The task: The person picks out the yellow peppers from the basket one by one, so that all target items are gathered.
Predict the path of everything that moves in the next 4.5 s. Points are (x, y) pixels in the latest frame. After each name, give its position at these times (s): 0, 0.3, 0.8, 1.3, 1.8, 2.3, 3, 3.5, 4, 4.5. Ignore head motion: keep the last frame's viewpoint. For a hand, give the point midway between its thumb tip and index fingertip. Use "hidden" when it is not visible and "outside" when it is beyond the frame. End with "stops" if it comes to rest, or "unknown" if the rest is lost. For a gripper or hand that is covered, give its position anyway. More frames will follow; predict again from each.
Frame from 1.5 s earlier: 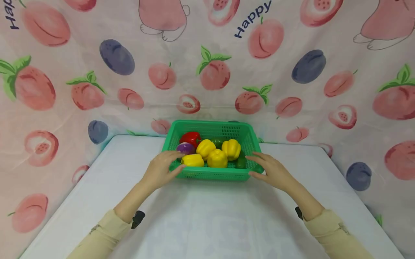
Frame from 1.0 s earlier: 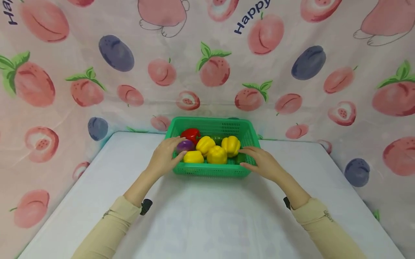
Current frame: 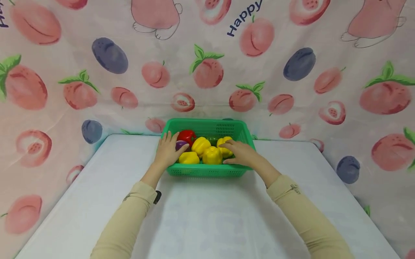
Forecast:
yellow bell pepper: (212, 156) (212, 156) (212, 156) (212, 156) (212, 156) (211, 156) (211, 155) (216, 148) (225, 146) (233, 148)
right hand: (223, 155) (221, 152) (217, 152) (211, 153) (209, 155) (208, 153) (212, 155) (218, 148) (228, 146) (236, 148)

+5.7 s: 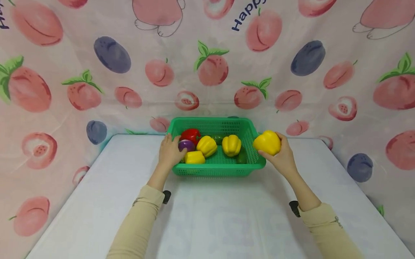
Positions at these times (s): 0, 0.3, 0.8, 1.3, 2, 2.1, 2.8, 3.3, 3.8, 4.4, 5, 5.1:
right hand: (269, 142) (274, 141) (276, 138) (275, 139) (271, 144) (271, 144) (270, 146) (270, 145) (270, 141) (259, 129) (235, 128) (234, 127)

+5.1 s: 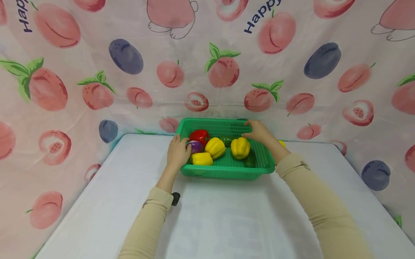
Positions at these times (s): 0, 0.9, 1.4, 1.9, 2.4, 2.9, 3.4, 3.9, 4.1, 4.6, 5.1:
yellow bell pepper: (241, 148) (241, 148) (241, 148) (241, 148) (241, 145) (244, 137) (244, 135) (242, 137) (241, 138) (246, 145) (261, 148)
right hand: (244, 130) (244, 130) (241, 133) (241, 140) (240, 135) (243, 128) (243, 126) (244, 128) (245, 130) (252, 138) (268, 142)

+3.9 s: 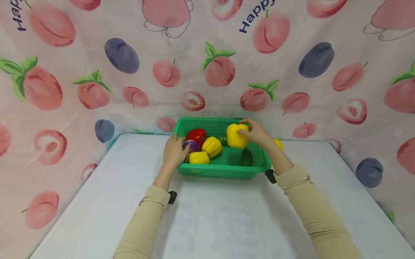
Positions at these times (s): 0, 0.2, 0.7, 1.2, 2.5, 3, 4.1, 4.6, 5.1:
yellow bell pepper: (238, 136) (237, 137) (242, 143) (256, 146) (291, 154) (294, 156) (297, 154) (294, 153) (292, 152)
right hand: (240, 127) (241, 128) (248, 137) (263, 140) (298, 150) (301, 150) (302, 147) (301, 145) (297, 144)

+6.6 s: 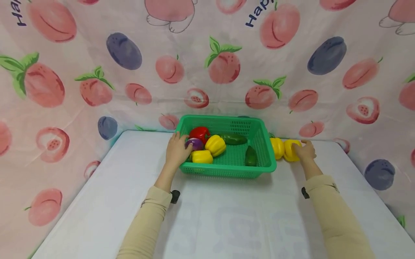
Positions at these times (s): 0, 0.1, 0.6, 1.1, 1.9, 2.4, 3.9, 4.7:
right hand: (299, 142) (300, 142) (301, 138) (291, 132) (265, 128) (243, 130) (204, 146) (200, 155)

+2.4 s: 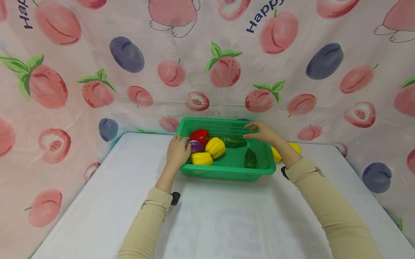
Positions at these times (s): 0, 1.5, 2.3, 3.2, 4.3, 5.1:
yellow bell pepper: (202, 159) (202, 159) (202, 159) (203, 159) (207, 155) (215, 151)
right hand: (243, 132) (204, 148) (200, 157) (200, 159) (207, 152) (215, 148)

